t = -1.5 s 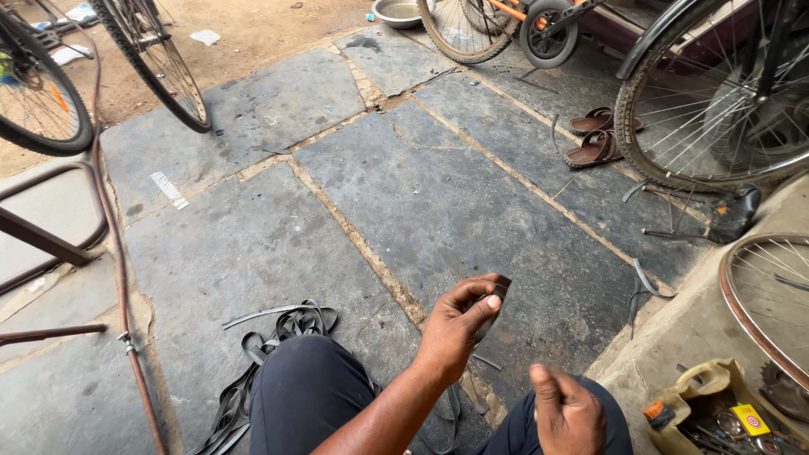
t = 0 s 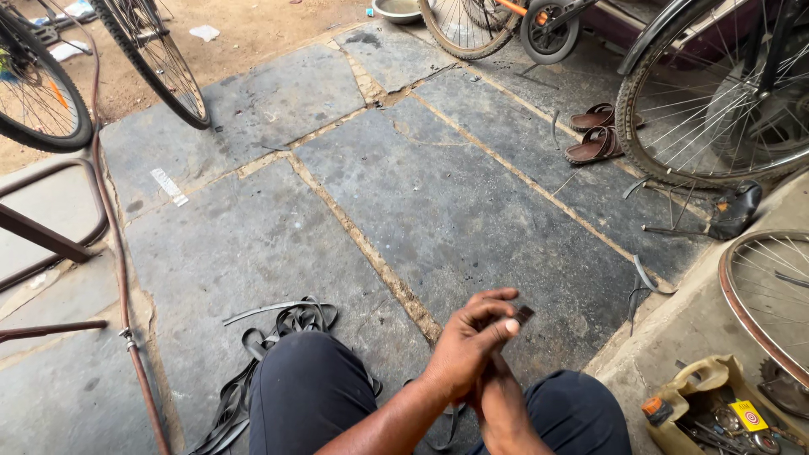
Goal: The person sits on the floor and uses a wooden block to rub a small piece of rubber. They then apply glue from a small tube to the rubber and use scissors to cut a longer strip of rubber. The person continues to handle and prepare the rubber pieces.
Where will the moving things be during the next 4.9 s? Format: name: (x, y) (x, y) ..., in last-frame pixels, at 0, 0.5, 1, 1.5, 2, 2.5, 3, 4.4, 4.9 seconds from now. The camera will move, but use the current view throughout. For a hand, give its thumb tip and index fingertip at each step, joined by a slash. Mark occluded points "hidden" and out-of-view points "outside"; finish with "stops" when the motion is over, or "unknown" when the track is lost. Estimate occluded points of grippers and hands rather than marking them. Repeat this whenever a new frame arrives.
long black rubber strip: (518, 317) (499, 303) (492, 307) (488, 297) (492, 300) (495, 292) (500, 298) stops
left hand: (516, 328)/(516, 321) (500, 308)/(502, 300) (491, 304)/(491, 294) (488, 300)/(489, 289) (493, 307)/(493, 302) (490, 301)/(490, 297) (495, 305)/(495, 302) stops
right hand: (491, 353)/(471, 349) (466, 392)/(480, 359) (447, 444)/(456, 377) (457, 396)/(463, 339) (446, 425)/(470, 358) (515, 412)/(506, 410) (518, 399)/(524, 424) (528, 381)/(526, 361) (471, 437)/(460, 421)

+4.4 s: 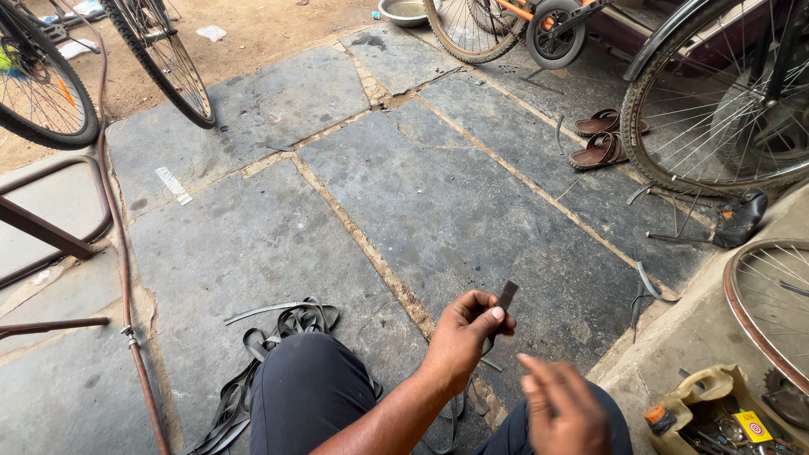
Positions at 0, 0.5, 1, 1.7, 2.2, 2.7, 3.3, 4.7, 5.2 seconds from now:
long black rubber strip: (504, 300) (501, 298) (533, 331) (556, 344) (571, 363) (590, 386) (580, 444) (545, 379) (547, 383)
left hand: (499, 307)/(500, 307) (498, 307)/(497, 305) (521, 334)/(517, 326) (534, 348)/(532, 339) (546, 368)/(541, 359) (563, 389)/(556, 374) outside/(569, 439) (530, 388)/(544, 387) (533, 389)/(546, 390)
right hand: (530, 381)/(528, 361) (472, 435)/(461, 419) (575, 365)/(564, 348) (555, 358)/(541, 334) (567, 378)/(563, 353) (580, 401)/(577, 375) outside/(598, 443) (564, 385)/(566, 380) (562, 386)/(565, 377)

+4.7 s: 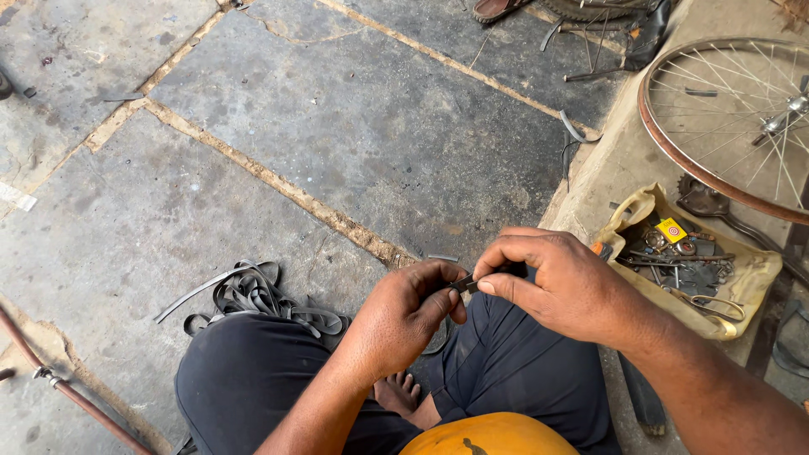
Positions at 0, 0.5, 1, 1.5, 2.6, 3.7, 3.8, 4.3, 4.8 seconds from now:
long black rubber strip: (465, 283) (468, 285) (466, 287) (406, 263) (219, 209) (260, 299) (289, 296) (292, 295) (305, 296)
dark wooden sanding block: (643, 394) (643, 394) (643, 394) hidden (643, 278) (353, 337) (377, 336) (383, 326) (380, 324)
left hand: (452, 298)/(466, 289) (456, 297)/(469, 292) (469, 301)/(472, 293) (373, 245)/(384, 237) (121, 204)/(132, 200) (326, 334)/(326, 331) (350, 331)/(345, 322) (362, 325)/(359, 317) (356, 323)/(350, 314)
right hand: (483, 285)/(485, 277) (482, 285)/(484, 274) (479, 287)/(491, 242) (629, 308)/(645, 311) (611, 303)/(647, 276) (359, 342)/(361, 330) (365, 342)/(363, 326) (377, 334)/(369, 293) (605, 219)/(613, 220)

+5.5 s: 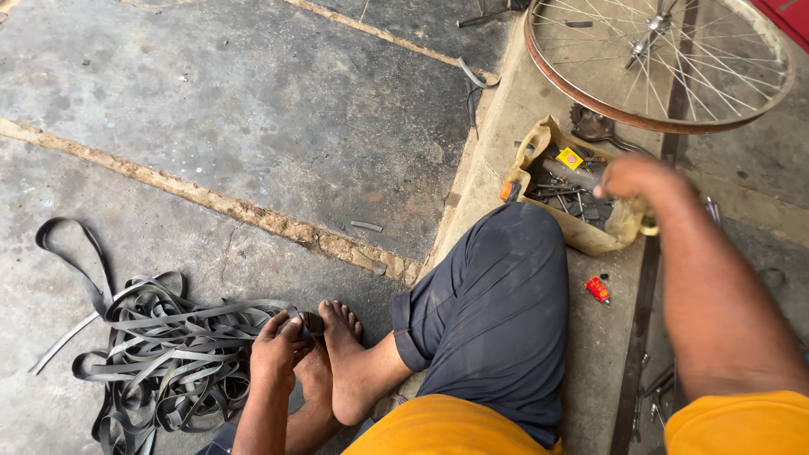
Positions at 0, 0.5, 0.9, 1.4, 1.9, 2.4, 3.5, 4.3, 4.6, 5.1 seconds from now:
long black rubber strip: (227, 308) (245, 318) (234, 324) (240, 315) (245, 316) (238, 318) (249, 313) (250, 311) (250, 311) (244, 314)
brass-handled scissors: (636, 215) (435, 183) (286, 294) (292, 317) (294, 315) (290, 322) (298, 318) (294, 303) (295, 309) (278, 309)
left hand: (296, 320)/(290, 312) (304, 318)/(296, 308) (304, 329)/(295, 314) stops
right hand: (595, 194)/(603, 191) (469, 174)/(452, 178) (315, 308)/(320, 298) (317, 330)/(325, 318) (315, 325)/(324, 314) (316, 325)/(326, 314) (323, 325)/(332, 313) (318, 316)/(328, 305) (321, 318)/(330, 307) (309, 322)/(319, 311)

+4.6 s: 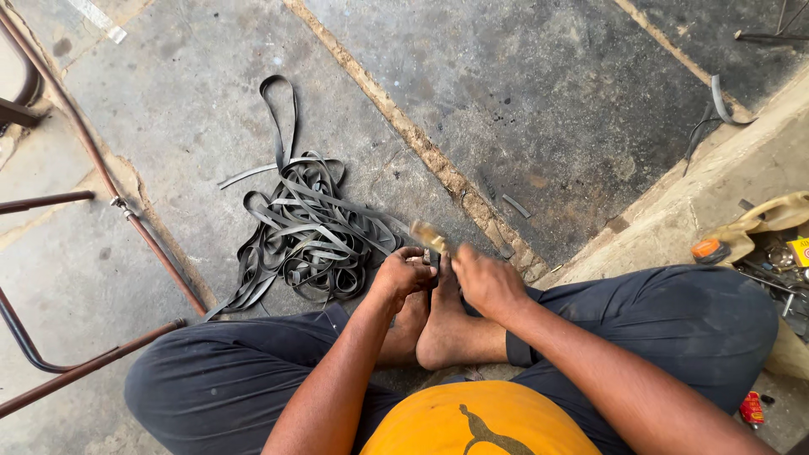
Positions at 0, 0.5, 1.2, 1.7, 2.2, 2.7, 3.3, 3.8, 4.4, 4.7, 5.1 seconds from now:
brass-handled scissors: (439, 243) (429, 235) (436, 255) (439, 261) (439, 242) (435, 243) (432, 237) (430, 255) (429, 243) (429, 249) (441, 256)

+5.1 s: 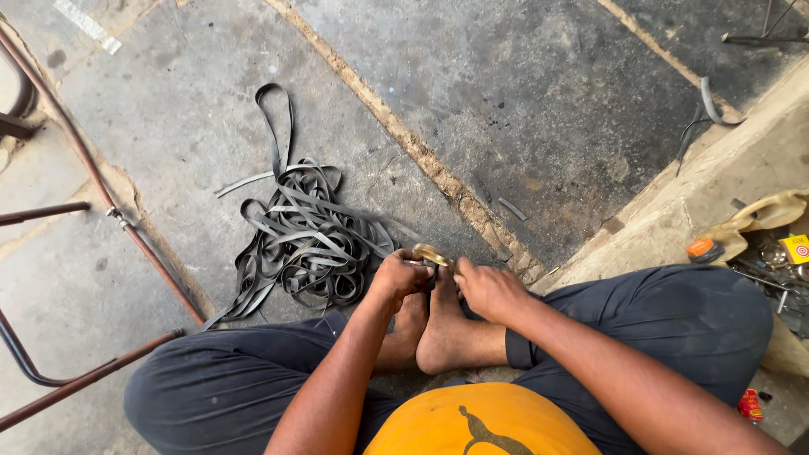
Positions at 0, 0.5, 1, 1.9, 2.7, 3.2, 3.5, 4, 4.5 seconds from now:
long black rubber strip: (386, 227) (388, 227) (386, 223) (567, 197) (616, 222) (521, 254) (572, 236) (576, 235) (561, 241)
brass-handled scissors: (441, 259) (435, 251) (431, 242) (573, 214) stops
left hand: (431, 266)/(426, 257) (432, 270)/(425, 258) (432, 274)/(424, 259) (555, 272)/(552, 221) (466, 316)/(461, 319) (514, 279)/(512, 238) (511, 296)/(524, 287) (505, 305)/(518, 289) (533, 292)/(537, 279)
right hand: (457, 275)/(468, 270) (454, 270)/(461, 257) (452, 263)/(462, 260) (588, 184)/(568, 182) (785, 127)/(785, 114) (517, 251)/(507, 257) (638, 168)/(621, 171) (648, 166)/(631, 169) (587, 188)/(571, 194)

